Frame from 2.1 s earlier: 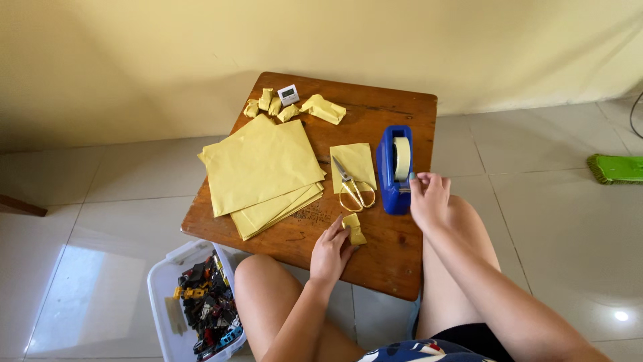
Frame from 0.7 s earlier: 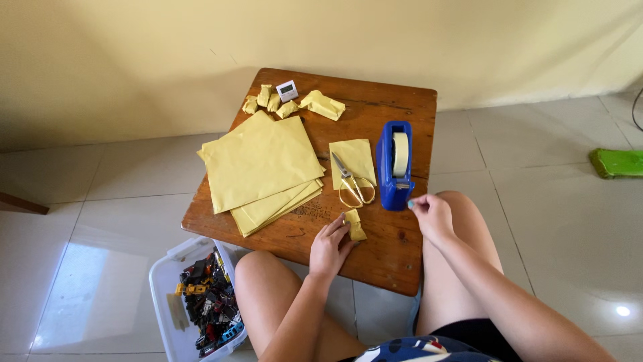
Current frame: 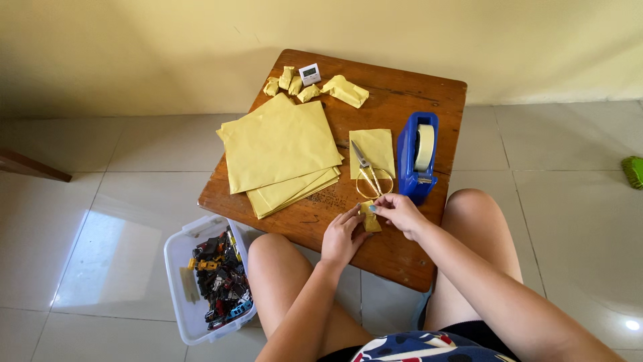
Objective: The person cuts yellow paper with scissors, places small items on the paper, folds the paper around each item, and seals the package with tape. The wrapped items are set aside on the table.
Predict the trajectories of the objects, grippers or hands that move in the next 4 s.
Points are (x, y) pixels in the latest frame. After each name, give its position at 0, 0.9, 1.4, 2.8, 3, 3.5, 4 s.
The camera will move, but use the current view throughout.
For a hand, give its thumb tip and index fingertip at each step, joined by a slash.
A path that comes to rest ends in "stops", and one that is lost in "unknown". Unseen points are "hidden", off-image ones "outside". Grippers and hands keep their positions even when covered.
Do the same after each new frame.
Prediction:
small yellow wrapped package: (370, 217) (370, 215) (367, 212) (346, 115) stops
small yellow wrapping paper piece: (372, 153) (372, 153) (372, 153) (372, 153) (374, 153) (367, 149) (326, 172)
gold-handled scissors: (369, 172) (369, 172) (369, 172) (364, 179) (367, 196) (369, 184) (370, 182)
left hand: (368, 234)/(362, 217) (367, 233)/(361, 218) (365, 230)/(360, 214) (330, 154)/(323, 148) (344, 154)/(342, 150) (354, 146)/(349, 150) (306, 158)/(302, 154)
right hand: (373, 209)/(374, 209) (371, 211)/(384, 211) (374, 212)/(378, 207) (364, 169)/(368, 158) (362, 175)/(373, 166) (367, 168)/(375, 164) (366, 146)/(368, 149)

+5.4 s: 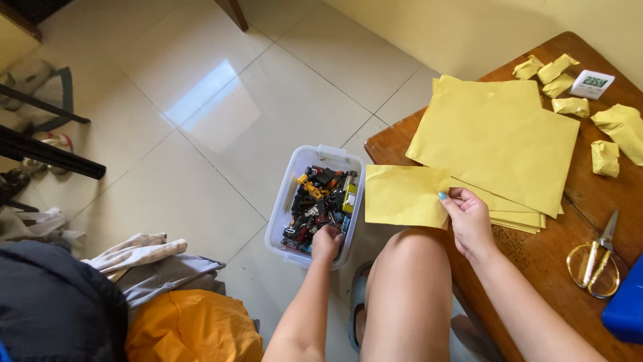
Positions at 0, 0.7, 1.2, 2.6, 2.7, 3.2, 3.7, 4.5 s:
small yellow wrapping paper piece: (407, 196) (420, 191) (512, 238) (526, 292) (527, 292) (529, 300) (534, 302) (535, 289)
silver toy car: hidden hidden (491, 215) (546, 293) (548, 292) (550, 292) hidden hidden
left hand: (340, 237)/(334, 233) (342, 208)/(339, 212) (465, 229)/(473, 210) (522, 267)/(538, 249) (526, 267)/(537, 247) (545, 277)/(545, 273) (527, 291)/(535, 293) (518, 306)/(524, 303)
right hand: (443, 196)/(441, 193) (459, 194)/(457, 190) (562, 258)/(565, 257) (562, 317)/(566, 292) (564, 316)/(570, 291) (567, 314)/(575, 300) (572, 317)/(573, 307) (560, 309)/(564, 304)

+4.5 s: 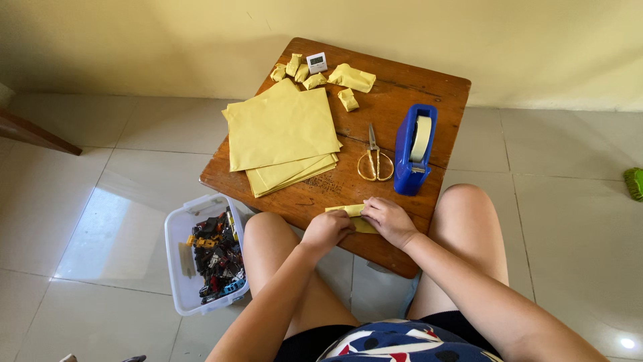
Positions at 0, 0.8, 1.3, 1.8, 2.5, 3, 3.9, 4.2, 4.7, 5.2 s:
small yellow wrapping paper piece: (355, 216) (361, 214) (363, 214) (363, 216) (368, 213) (367, 212) (367, 211) (369, 214) (361, 216) (361, 216)
left hand: (350, 233)/(352, 229) (352, 214)/(351, 211) (353, 211)/(352, 210) (346, 217)/(357, 211) (348, 215)/(353, 208) (348, 215)/(352, 208) (348, 215)/(352, 208) stops
right hand: (366, 218)/(364, 214) (372, 221)/(371, 215) (372, 214)/(372, 209) (373, 213)/(376, 212) (404, 187)/(409, 183) (421, 160)/(423, 166) (426, 183)/(428, 185) (405, 203)/(404, 201) (363, 209)/(365, 206) (365, 209)/(370, 210)

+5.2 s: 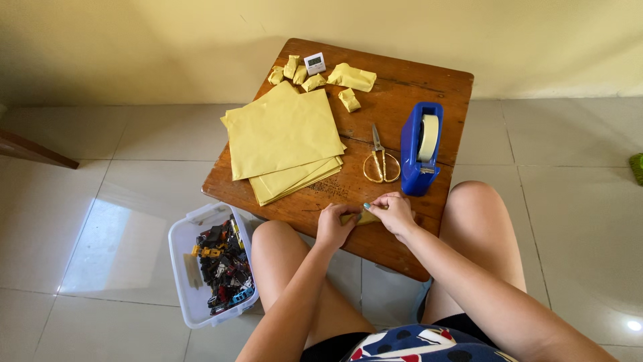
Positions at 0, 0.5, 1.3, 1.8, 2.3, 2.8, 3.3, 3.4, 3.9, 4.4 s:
small yellow wrapping paper piece: (366, 216) (363, 214) (359, 215) (374, 213) (371, 207) (370, 206) (366, 209) (365, 210) (358, 212) (365, 201)
left hand: (357, 218)/(357, 209) (356, 218)/(348, 209) (356, 217)/(347, 204) (357, 219)/(361, 211) (360, 220)/(365, 197) (371, 210)/(373, 205) (367, 204)/(373, 206) (366, 203)/(371, 206) (354, 194)/(366, 203) (362, 195)/(370, 184)
right hand: (369, 209)/(374, 209) (368, 217)/(369, 205) (368, 214)/(366, 207) (384, 224)/(380, 202) (380, 204)/(382, 192) (379, 194)/(380, 190) (377, 194)/(380, 187) (373, 197)/(373, 193) (369, 212)/(366, 205) (415, 182)/(414, 180)

